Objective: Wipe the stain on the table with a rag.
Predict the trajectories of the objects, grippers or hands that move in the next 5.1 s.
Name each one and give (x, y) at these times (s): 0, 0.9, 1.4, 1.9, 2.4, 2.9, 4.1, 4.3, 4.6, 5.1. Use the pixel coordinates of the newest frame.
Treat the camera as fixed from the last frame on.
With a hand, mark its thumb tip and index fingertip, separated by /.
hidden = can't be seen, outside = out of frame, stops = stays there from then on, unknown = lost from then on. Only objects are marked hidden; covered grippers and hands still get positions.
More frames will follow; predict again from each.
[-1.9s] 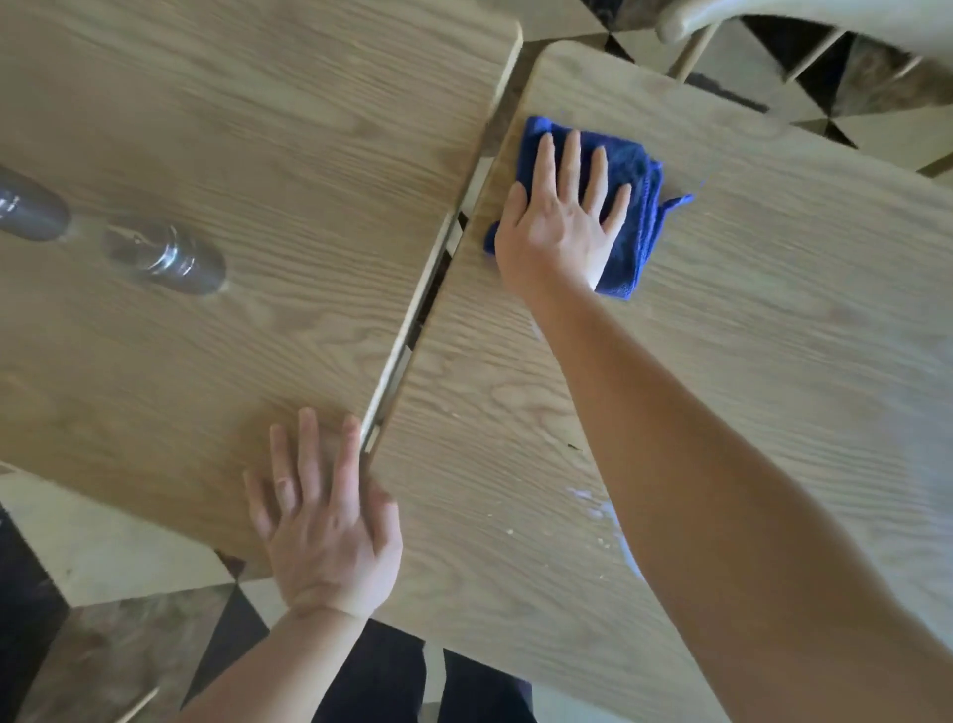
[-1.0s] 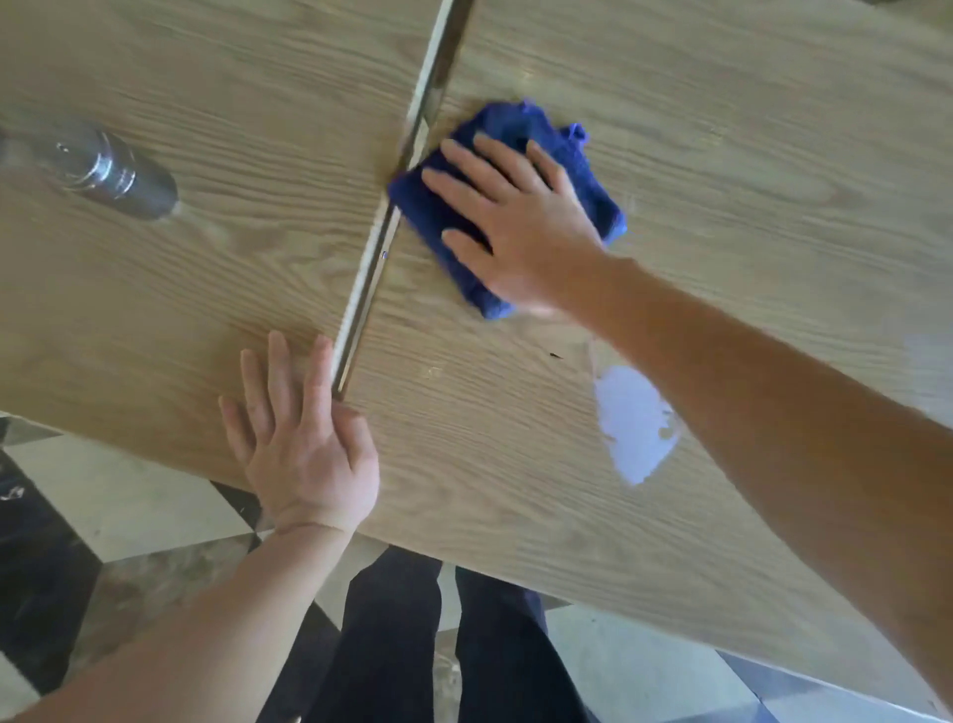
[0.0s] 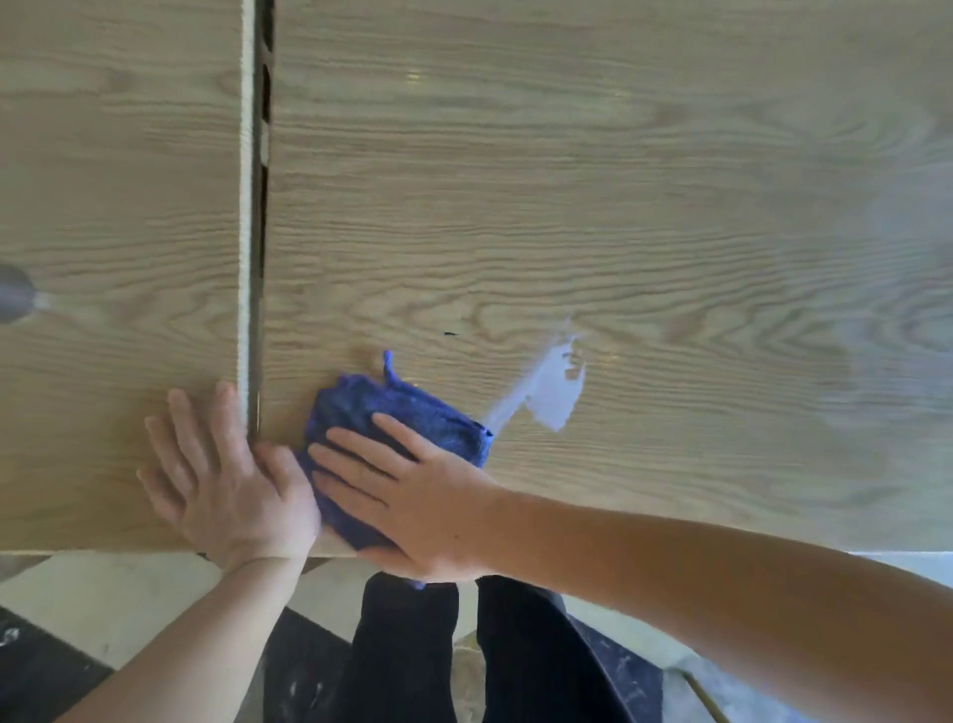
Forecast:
blue cloth rag: (390, 455) (695, 338) (346, 208) (749, 274) (487, 349) (564, 112) (355, 100) (363, 168) (386, 407) (562, 445)
right hand: (368, 537)/(331, 462) (643, 309)/(713, 280) (296, 260)/(293, 194) (700, 302)/(712, 236) (413, 368)/(457, 309) (536, 138)/(545, 77) (303, 126)/(323, 62) (309, 207)/(334, 139) (349, 463)/(357, 387) (519, 486)/(550, 409)

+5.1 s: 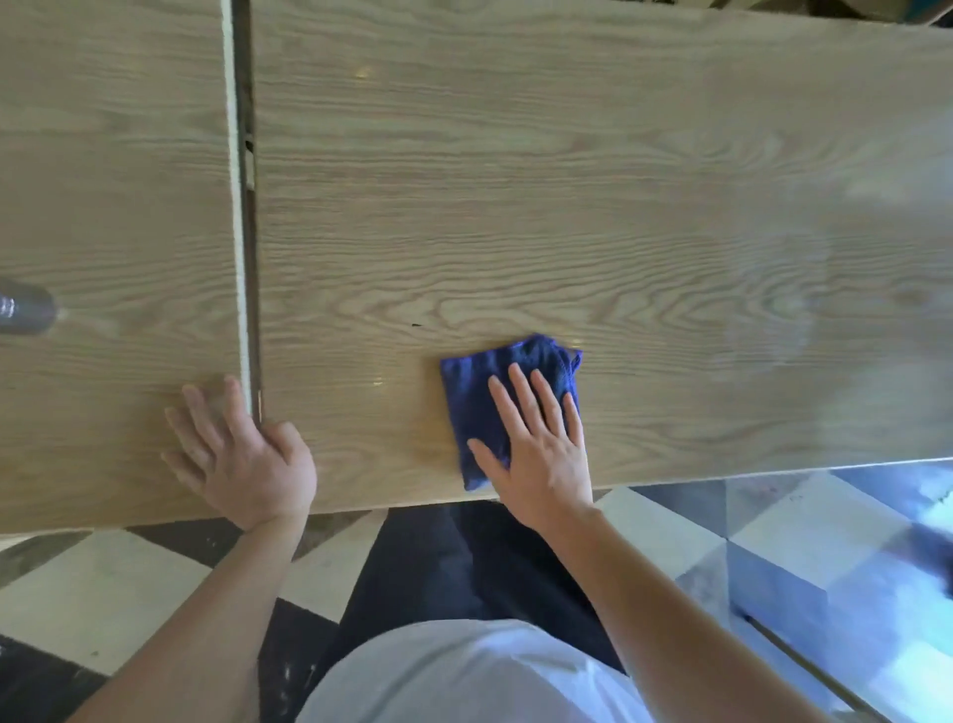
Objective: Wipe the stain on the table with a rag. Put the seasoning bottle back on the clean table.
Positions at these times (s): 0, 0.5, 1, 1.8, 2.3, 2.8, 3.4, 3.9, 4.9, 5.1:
blue cloth rag: (511, 408) (675, 433) (786, 442) outside outside outside outside outside outside outside
left hand: (271, 434)/(229, 386) (458, 471)/(458, 411) (611, 448)/(602, 401) (870, 445)/(863, 400) (946, 406)/(936, 351) (932, 404)/(910, 353) (942, 434)/(906, 382) (934, 453)/(900, 407) (746, 682)/(745, 676) outside
right hand: (478, 443)/(500, 381) (627, 441)/(671, 394) (738, 450)/(773, 400) outside outside outside outside outside (889, 526)/(911, 547) (809, 579)/(820, 588)

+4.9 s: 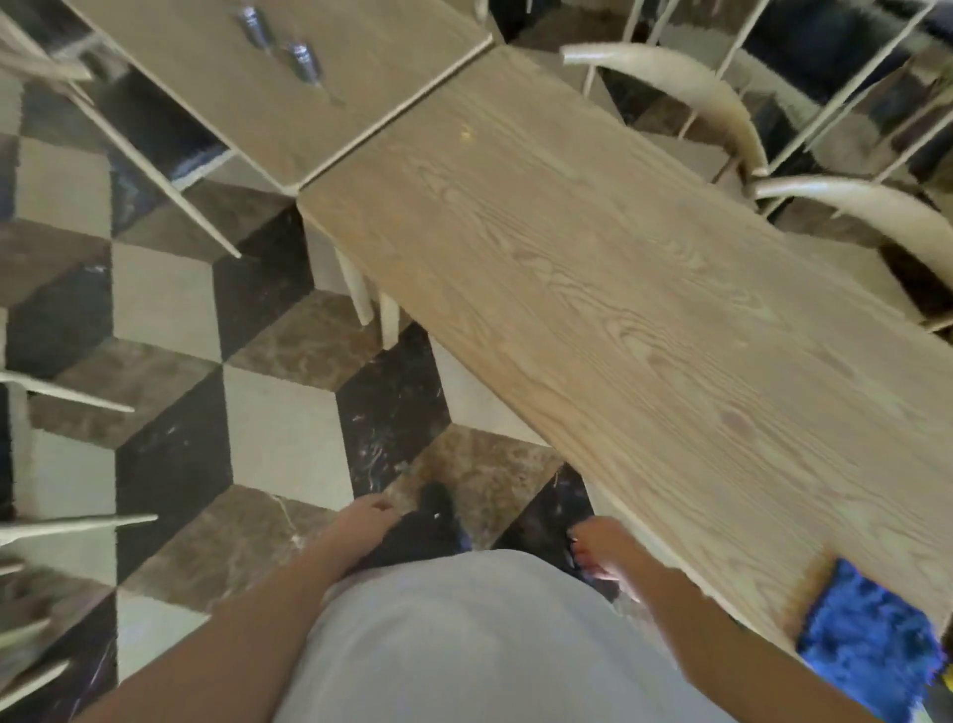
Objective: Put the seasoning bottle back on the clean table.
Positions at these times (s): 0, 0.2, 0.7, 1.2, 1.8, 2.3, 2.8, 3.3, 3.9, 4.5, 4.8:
seasoning shaker with metal lid: (304, 61) (304, 61) (304, 61) (304, 61) (304, 61) (304, 61) (304, 61) (286, 84) (205, 134) (139, 227) (89, 299)
seasoning shaker with metal lid: (256, 27) (256, 27) (256, 27) (256, 27) (256, 27) (256, 27) (256, 27) (260, 25) (243, 38) (209, 96) (174, 209)
left hand: (394, 515)/(398, 520) (310, 508)/(314, 516) unknown
right hand: (585, 536)/(583, 548) (493, 488)/(494, 499) (364, 390)/(367, 397) (280, 250)/(269, 249) (228, 220)/(208, 211) (217, 157)/(221, 168) (278, 44)/(326, 39) (264, 58)/(288, 77) (182, 104)/(211, 124) (126, 196)/(131, 218) (75, 272)/(82, 287)

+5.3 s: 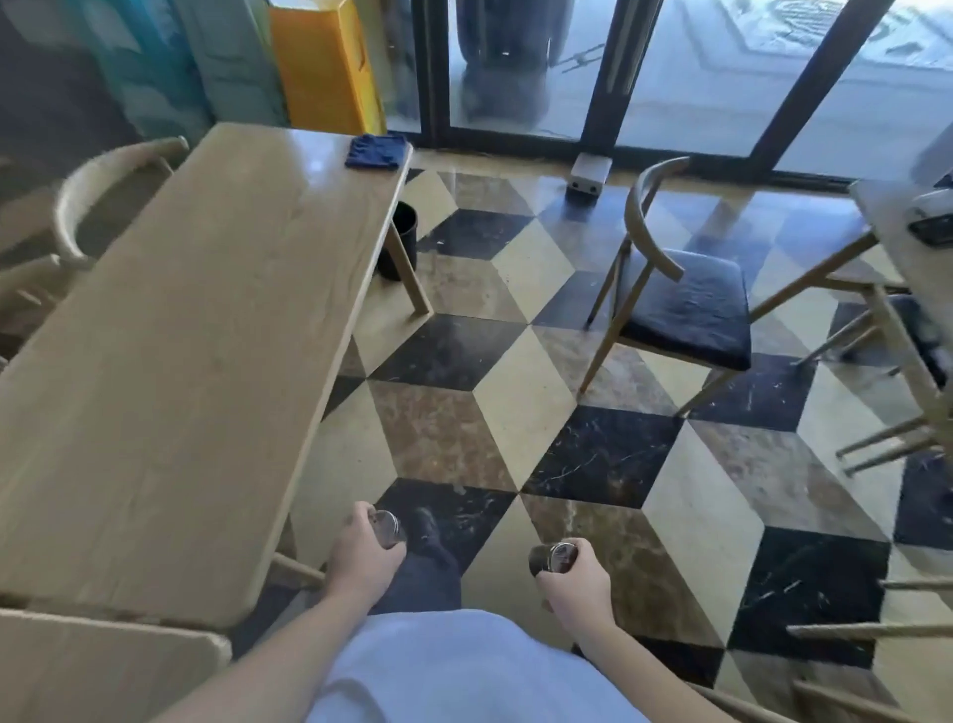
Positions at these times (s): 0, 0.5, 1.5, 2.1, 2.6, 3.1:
seasoning shaker with metal lid: (554, 559) (498, 421) (415, 263) (346, 234) (290, 229) (252, 229)
seasoning shaker with metal lid: (384, 529) (356, 399) (281, 388) (264, 351) (247, 334) (225, 309)
left hand: (403, 543)/(380, 521) (369, 401)/(353, 387) (296, 364)/(276, 377) (272, 324)/(257, 339) (256, 305)/(234, 319) (235, 291)/(210, 295)
right hand: (542, 579)/(553, 552) (475, 419)/(501, 423) (403, 263)/(425, 261) (337, 241)/(348, 232) (286, 233)/(286, 226) (249, 233)/(253, 222)

